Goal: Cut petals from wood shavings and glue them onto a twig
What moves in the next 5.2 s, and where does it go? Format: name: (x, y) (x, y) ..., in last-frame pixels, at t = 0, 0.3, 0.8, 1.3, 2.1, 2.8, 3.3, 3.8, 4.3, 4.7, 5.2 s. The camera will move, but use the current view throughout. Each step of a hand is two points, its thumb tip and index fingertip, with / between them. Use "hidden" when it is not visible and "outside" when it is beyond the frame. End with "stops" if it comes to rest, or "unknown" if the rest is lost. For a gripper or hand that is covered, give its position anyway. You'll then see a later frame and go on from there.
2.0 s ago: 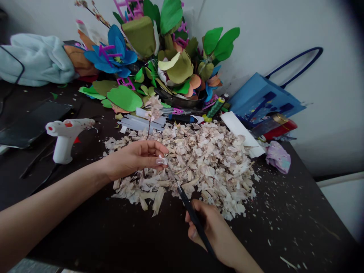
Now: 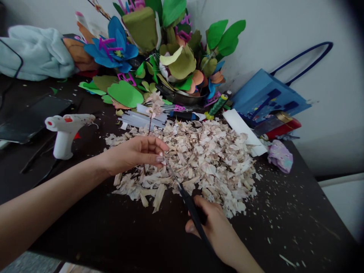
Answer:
black-handled scissors: (187, 200) (187, 200) (193, 193) (192, 199) (189, 199) (188, 197) (188, 197) (191, 199) stops
small wood shaving petal: (162, 158) (162, 157) (164, 161) (165, 159) (167, 156) (166, 155) (166, 155) (167, 159) (166, 163) stops
left hand: (163, 160)/(168, 151) (163, 160)/(167, 151) (165, 164)/(168, 155) (167, 162)/(169, 152) (169, 156)/(168, 149) (169, 156)/(168, 149) (169, 156)/(168, 148) (168, 160)/(170, 150) (166, 165)/(171, 151) (165, 167)/(170, 151) (164, 167)/(168, 153)
right hand: (180, 227)/(193, 220) (182, 222)/(194, 219) (186, 216)/(195, 215) (183, 226)/(193, 217) (188, 220)/(193, 222) (185, 218)/(194, 221) (184, 218)/(193, 221) (184, 225)/(193, 218) (189, 227)/(195, 222) stops

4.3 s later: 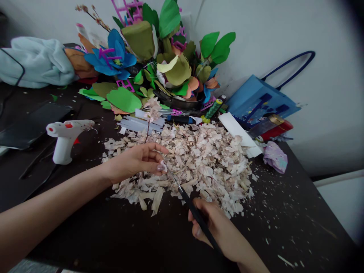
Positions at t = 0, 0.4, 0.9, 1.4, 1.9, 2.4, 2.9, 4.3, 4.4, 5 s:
black-handled scissors: (188, 202) (189, 202) (189, 202) (188, 203) (189, 202) (193, 196) (195, 185) hidden hidden (194, 189)
small wood shaving petal: (163, 166) (162, 168) (162, 169) (161, 168) (161, 170) (162, 169) (164, 167) (173, 165) (171, 165) (168, 155)
left hand: (164, 167)/(168, 154) (162, 170)/(167, 154) (162, 170)/(166, 156) (160, 171)/(166, 156) (159, 173)/(166, 157) (162, 170)/(166, 159) (164, 166)/(165, 162) (168, 157)/(171, 162) (170, 162)/(169, 168) (158, 158)/(159, 163)
right hand: (186, 228)/(193, 223) (186, 230)/(194, 225) (186, 230)/(195, 225) (185, 230)/(195, 225) (186, 229)/(193, 224) (189, 216)/(196, 212) (204, 197)/(205, 187) (176, 165)/(178, 170) (173, 164)/(176, 169) (168, 155)/(172, 160)

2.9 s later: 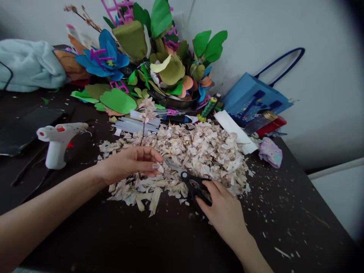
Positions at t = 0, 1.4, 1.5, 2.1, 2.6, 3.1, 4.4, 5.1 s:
black-handled scissors: (192, 184) hidden hidden (185, 178) stops
white hot glue gun: (59, 139) (59, 139) (59, 139) (59, 139) (60, 138) (53, 138) (84, 152) (82, 151)
small wood shaving petal: (160, 168) (168, 165) (167, 164) (164, 155) (153, 150) (146, 135) (136, 130) (136, 132)
left hand: (160, 167)/(161, 162) (163, 157)/(166, 162) (166, 161)/(165, 168) (153, 159)/(154, 163) (66, 148)/(55, 146) (63, 147)/(65, 157) (87, 167)/(92, 162) (85, 166)/(92, 163)
right hand: (201, 195)/(202, 185) (171, 165)/(174, 170) (169, 164)/(171, 168) (163, 155)/(167, 159) (153, 150)/(157, 153) (146, 137)/(150, 141) (136, 131)/(140, 135) (137, 133)/(140, 137)

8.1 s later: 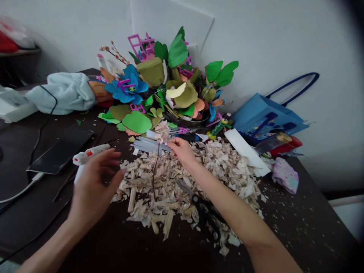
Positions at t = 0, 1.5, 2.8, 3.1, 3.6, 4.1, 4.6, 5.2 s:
left hand: (124, 170)/(115, 152) (161, 145)/(159, 142) (162, 146)/(160, 144) (162, 146)/(161, 144) (161, 146)/(161, 144) (162, 147)/(161, 144) (163, 147)/(160, 145) (149, 149)/(146, 163)
right hand: (168, 143)/(169, 147) (164, 141)/(163, 144) (167, 137)/(166, 145) (165, 142)/(164, 145) (166, 143)/(163, 146) (166, 144)/(162, 144) (176, 154)/(172, 155) (212, 198)/(210, 201)

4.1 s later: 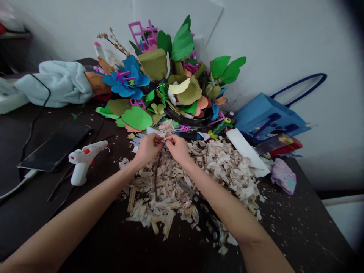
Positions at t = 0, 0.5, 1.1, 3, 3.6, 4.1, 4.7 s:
black-handled scissors: (201, 207) (201, 207) (201, 207) (249, 197) (276, 205) (263, 200) (253, 198)
left hand: (163, 145)/(162, 142) (164, 145)/(161, 143) (151, 148)/(147, 162) (159, 166)/(156, 168) (160, 165)/(156, 170) (165, 172)/(163, 165) (165, 168)/(164, 163)
right hand: (168, 142)/(164, 142) (178, 153)/(174, 154) (215, 199)/(211, 202) (257, 229)/(228, 206) (283, 221)/(254, 213) (267, 215)/(243, 212) (255, 210)/(235, 208)

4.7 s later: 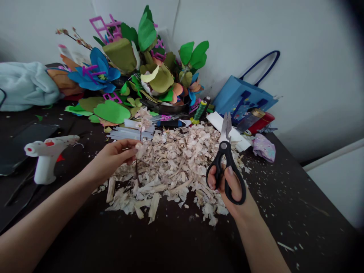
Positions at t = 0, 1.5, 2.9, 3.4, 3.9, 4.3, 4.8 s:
black-handled scissors: (225, 157) (219, 156) (222, 155) (222, 156) (219, 157) (218, 158) (216, 158)
left hand: (140, 149)/(141, 147) (123, 143)/(123, 143) (130, 146)/(131, 146) (132, 147)/(132, 148) (135, 148)/(133, 154) (136, 148)/(134, 154) (147, 178)/(146, 183)
right hand: (226, 166)/(212, 172) (220, 165)/(209, 172) (221, 167)/(210, 174) (221, 167)/(211, 176) (219, 168)/(209, 176) (218, 168)/(209, 177) (216, 169)/(208, 177)

